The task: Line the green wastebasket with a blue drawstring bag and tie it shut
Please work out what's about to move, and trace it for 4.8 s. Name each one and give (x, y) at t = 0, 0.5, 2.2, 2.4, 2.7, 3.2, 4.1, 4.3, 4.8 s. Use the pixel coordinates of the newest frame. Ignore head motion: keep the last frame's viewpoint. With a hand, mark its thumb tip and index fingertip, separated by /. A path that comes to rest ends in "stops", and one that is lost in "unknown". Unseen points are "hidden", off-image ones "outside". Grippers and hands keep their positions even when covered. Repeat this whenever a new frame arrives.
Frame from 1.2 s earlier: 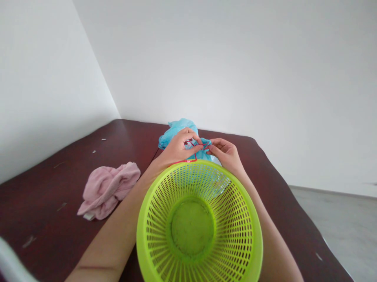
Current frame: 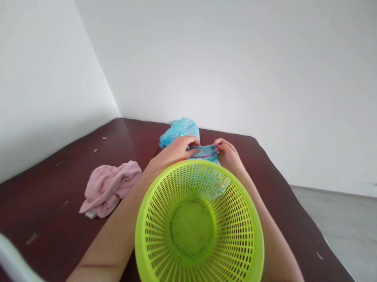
blue drawstring bag: (206, 155) (204, 150) (191, 143) (188, 142) (190, 140) (205, 145) (208, 145) (204, 144) (203, 148)
left hand: (200, 150)/(200, 149) (192, 135)/(191, 135) (167, 117)/(172, 118) unknown
right hand: (215, 145)/(215, 145) (222, 152)/(222, 144) (224, 136)/(226, 144) (206, 145)/(210, 148) (213, 144)/(216, 147) (245, 135)/(248, 139) (244, 140)/(248, 133) (236, 141)/(243, 140) (242, 145)/(243, 154)

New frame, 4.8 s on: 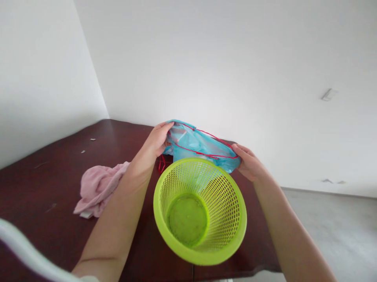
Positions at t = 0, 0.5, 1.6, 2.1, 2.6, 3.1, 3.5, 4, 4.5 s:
blue drawstring bag: (201, 148) (208, 149) (194, 150) (194, 146) (197, 149) (205, 153) (203, 149) (214, 144) (219, 159)
left hand: (177, 122)/(179, 124) (193, 131)/(193, 123) (199, 138)/(194, 141) (184, 126)/(179, 130) (186, 128)/(182, 133) (182, 142)/(175, 140) (165, 140)/(166, 134) (179, 124)/(184, 126) (172, 159)/(174, 144)
right hand: (231, 145)/(231, 153) (239, 126)/(237, 138) (192, 148)/(192, 144) (232, 146)/(233, 140) unknown

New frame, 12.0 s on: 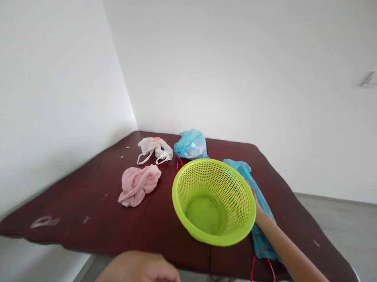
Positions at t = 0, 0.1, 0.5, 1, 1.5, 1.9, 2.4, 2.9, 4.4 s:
blue drawstring bag: hidden (260, 204) (258, 192) stops
blue drawstring bag: (191, 145) (191, 145) (193, 144) (195, 146) (196, 145) (201, 149) (204, 146) (214, 151) (210, 149)
orange and white plastic bag: hidden hidden hidden hidden hidden hidden (204, 153) hidden (217, 157)
left hand: (185, 260)/(186, 252) (175, 235)/(174, 245) (185, 151)/(176, 141) (200, 138)/(200, 142) (209, 147)/(206, 141) (204, 142)/(199, 146) (184, 125)/(179, 132) (188, 128)/(190, 142) (173, 131)/(167, 128)

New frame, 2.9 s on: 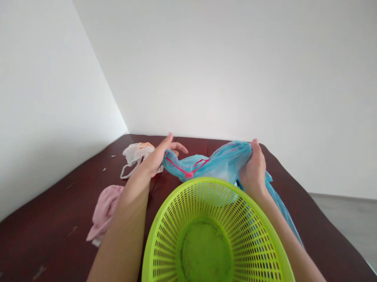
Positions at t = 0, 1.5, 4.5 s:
blue drawstring bag: (215, 164) (210, 160) (205, 146)
orange and white plastic bag: hidden (219, 171) (214, 141)
left hand: (176, 134)/(182, 152) (159, 137)/(152, 134) unknown
right hand: (254, 139)/(245, 150) (250, 149)/(255, 143) (220, 155)/(224, 146)

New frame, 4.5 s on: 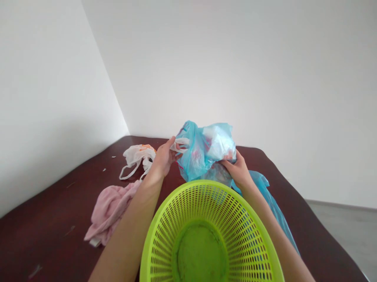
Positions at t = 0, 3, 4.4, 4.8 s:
blue drawstring bag: (203, 150) (202, 165) (199, 164) (195, 163)
orange and white plastic bag: (212, 146) (207, 165) hidden hidden

